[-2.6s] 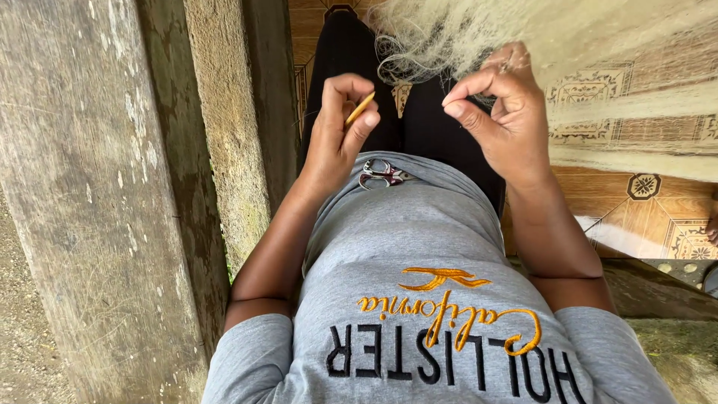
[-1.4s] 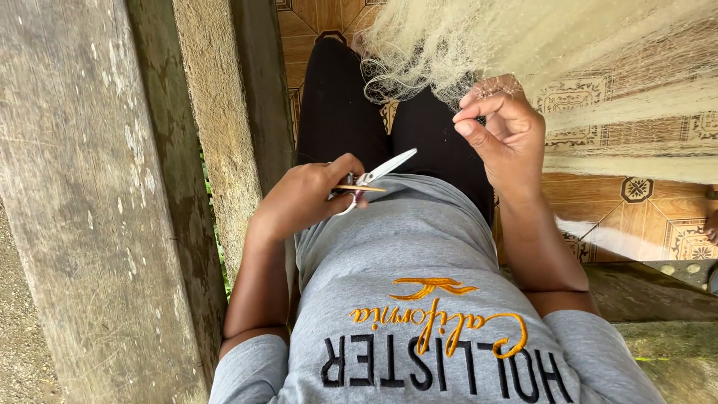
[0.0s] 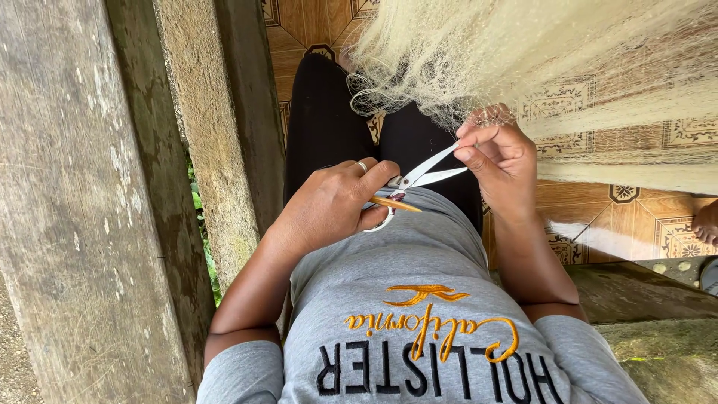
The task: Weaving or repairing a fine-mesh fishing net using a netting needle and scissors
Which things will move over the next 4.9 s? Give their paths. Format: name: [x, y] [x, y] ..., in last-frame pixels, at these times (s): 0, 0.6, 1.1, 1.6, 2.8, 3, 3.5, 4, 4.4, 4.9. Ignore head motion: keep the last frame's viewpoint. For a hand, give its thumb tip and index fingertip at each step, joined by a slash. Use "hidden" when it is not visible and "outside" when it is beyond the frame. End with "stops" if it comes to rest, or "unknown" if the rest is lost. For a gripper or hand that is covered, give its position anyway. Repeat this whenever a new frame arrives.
metal scissors: [404, 183] [406, 180] [411, 170] [410, 171] [377, 189] stops
orange netting needle: [381, 201] [383, 199] [386, 193] [383, 192] [364, 180] [368, 145] [387, 90] [334, 98] [307, 106] [298, 114]
pale fine-mesh fishing net: [494, 62] [496, 57] [502, 55] [503, 53] [502, 50] [502, 54] [493, 53] [489, 53] [477, 52] [467, 50]
left hand: [385, 209]/[392, 176] [387, 203]/[393, 173] [387, 195]/[400, 163] [385, 195]/[401, 165] [367, 192]/[363, 180] [405, 146]/[401, 130] [411, 83]/[406, 78] [359, 89]/[361, 90] [330, 92]/[329, 96] [317, 103]/[316, 107]
right hand: [458, 148]/[461, 144] [455, 153]/[461, 149] [455, 154]/[460, 146] [454, 157]/[460, 151] [452, 143]/[455, 135] [447, 156]/[452, 145] [453, 162]/[456, 152] [457, 130]/[467, 109] [422, 109]/[438, 91] [422, 82]/[424, 86]

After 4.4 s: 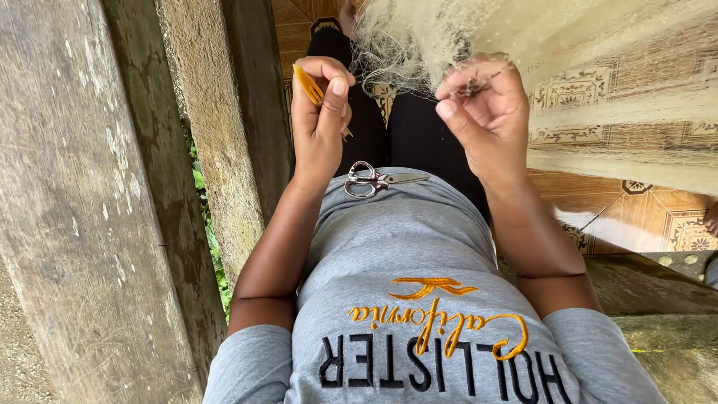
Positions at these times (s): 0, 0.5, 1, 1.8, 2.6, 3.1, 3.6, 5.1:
orange netting needle: [314, 94] [304, 103] [313, 90] [314, 81] [335, 80] [332, 77] [328, 84] [324, 105]
pale fine-mesh fishing net: [505, 40] [493, 37] [497, 35] [498, 35] [500, 52] [511, 49] [511, 43] [493, 50]
left hand: [340, 80]/[339, 84] [325, 91]/[325, 95] [340, 79]/[337, 82] [341, 60]/[342, 74] [361, 61]/[361, 75] [359, 56]/[357, 69] [353, 64]/[356, 72] [348, 81]/[349, 91]
right hand: [438, 101]/[458, 82] [440, 71]/[441, 75] [426, 52]/[428, 51] [460, 63]/[480, 34] [453, 128]/[444, 157] [471, 108]/[466, 137] [459, 97]/[514, 80] [385, 110]/[378, 113]

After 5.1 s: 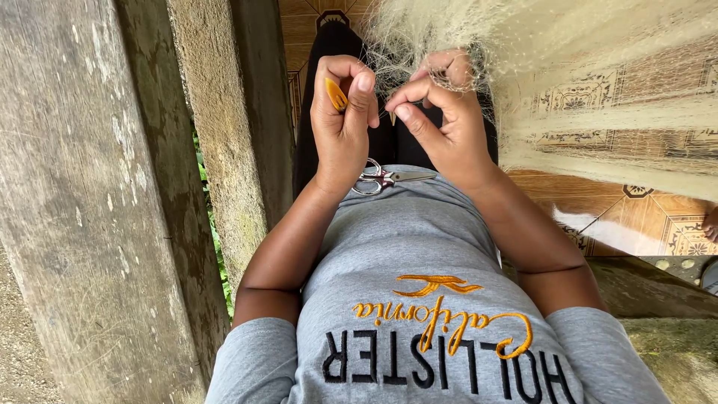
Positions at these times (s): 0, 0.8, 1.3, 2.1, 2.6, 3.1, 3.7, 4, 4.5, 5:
orange netting needle: [338, 99] [352, 103] [366, 107] [387, 117] [388, 131] [363, 102] [361, 89] [364, 86] [361, 100] [397, 131]
left hand: [363, 75]/[363, 85] [388, 93]/[388, 86] [406, 101]/[407, 94] [412, 105]/[419, 104] [415, 123]/[420, 130] [399, 102]/[401, 104] [400, 90]/[400, 92] [403, 87]/[403, 89] [399, 84]/[397, 64] [420, 107]/[434, 87]
right hand: [399, 106]/[391, 109] [425, 90]/[415, 96] [427, 89]/[419, 97] [425, 101]/[426, 106] [439, 90]/[442, 91] [448, 79]/[432, 64] [432, 92]/[423, 73] [430, 96]/[426, 96] [432, 101]/[427, 102] [429, 105]/[426, 107]

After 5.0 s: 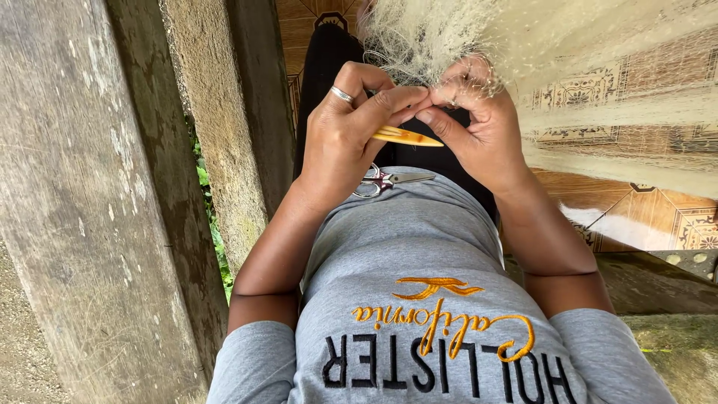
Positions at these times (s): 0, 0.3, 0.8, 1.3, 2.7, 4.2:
metal scissors: [390, 178] [390, 178] [390, 178] [390, 178] [383, 161] [388, 137]
orange netting needle: [389, 134] [384, 128] [372, 128] [368, 124] [368, 170] [377, 165]
left hand: [412, 109]/[425, 89] [404, 104]/[405, 105] [387, 108]/[395, 114] [378, 105]/[384, 113] [378, 179]/[379, 156] [386, 155]/[382, 130]
right hand: [422, 106]/[419, 108] [416, 110]/[416, 109] [413, 114]/[402, 85] [404, 110]/[401, 104] [431, 86]/[431, 92] [419, 107]/[417, 107]

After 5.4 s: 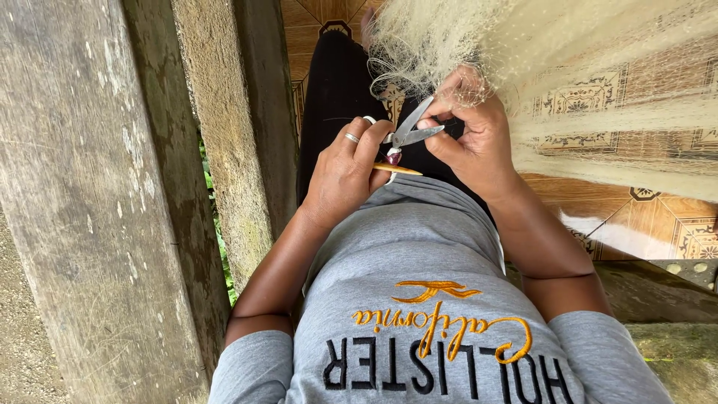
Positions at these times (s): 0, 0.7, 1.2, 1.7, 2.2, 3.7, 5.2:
metal scissors: [398, 139] [398, 138] [398, 144] [400, 140] [400, 138] [387, 190] [396, 136]
orange netting needle: [385, 167] [386, 166] [387, 175] [389, 171] [389, 168] [393, 189] [371, 69]
pale fine-mesh fishing net: [512, 50] [511, 52] [512, 52] [509, 52] [510, 51] [519, 42] [519, 27]
left hand: [395, 158]/[389, 127] [393, 158]/[394, 125] [400, 160]/[397, 133] [395, 162]/[391, 130] [394, 158]/[395, 126] [377, 194]/[379, 185] [406, 70]/[394, 82]
right hand: [422, 117]/[421, 121] [418, 118]/[424, 118] [420, 115]/[419, 114] [431, 125]/[420, 125] [419, 120]/[421, 118] [458, 89]/[435, 60] [476, 100]/[460, 69]

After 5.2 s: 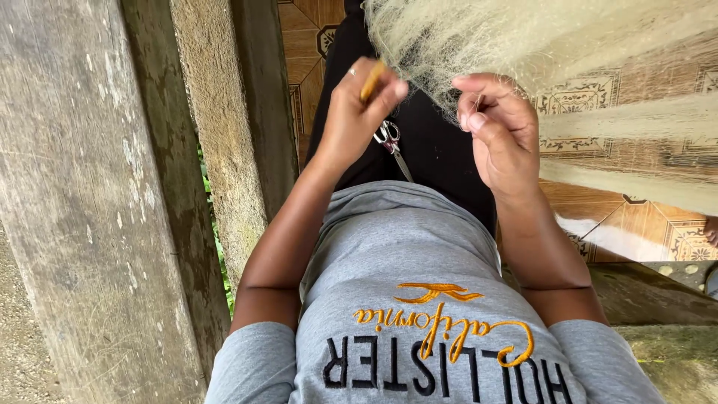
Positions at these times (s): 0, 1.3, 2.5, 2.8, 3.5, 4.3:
metal scissors: [394, 149] [399, 197] hidden hidden hidden hidden
orange netting needle: [370, 84] [395, 163] [395, 200] [396, 197] [384, 183] [381, 105]
pale fine-mesh fishing net: [514, 47] [518, 64] [518, 67] [525, 63] [534, 68] [510, 65]
left hand: [404, 85]/[393, 97] [392, 186]/[387, 180] [384, 208]/[386, 193] [380, 186]/[391, 184] [398, 189]/[396, 188] [413, 102]/[410, 105]
right hand: [473, 116]/[457, 86] [463, 115]/[447, 87] [463, 111]/[448, 75] [464, 111]/[453, 70] [452, 124]/[444, 86] [446, 132]/[436, 93]

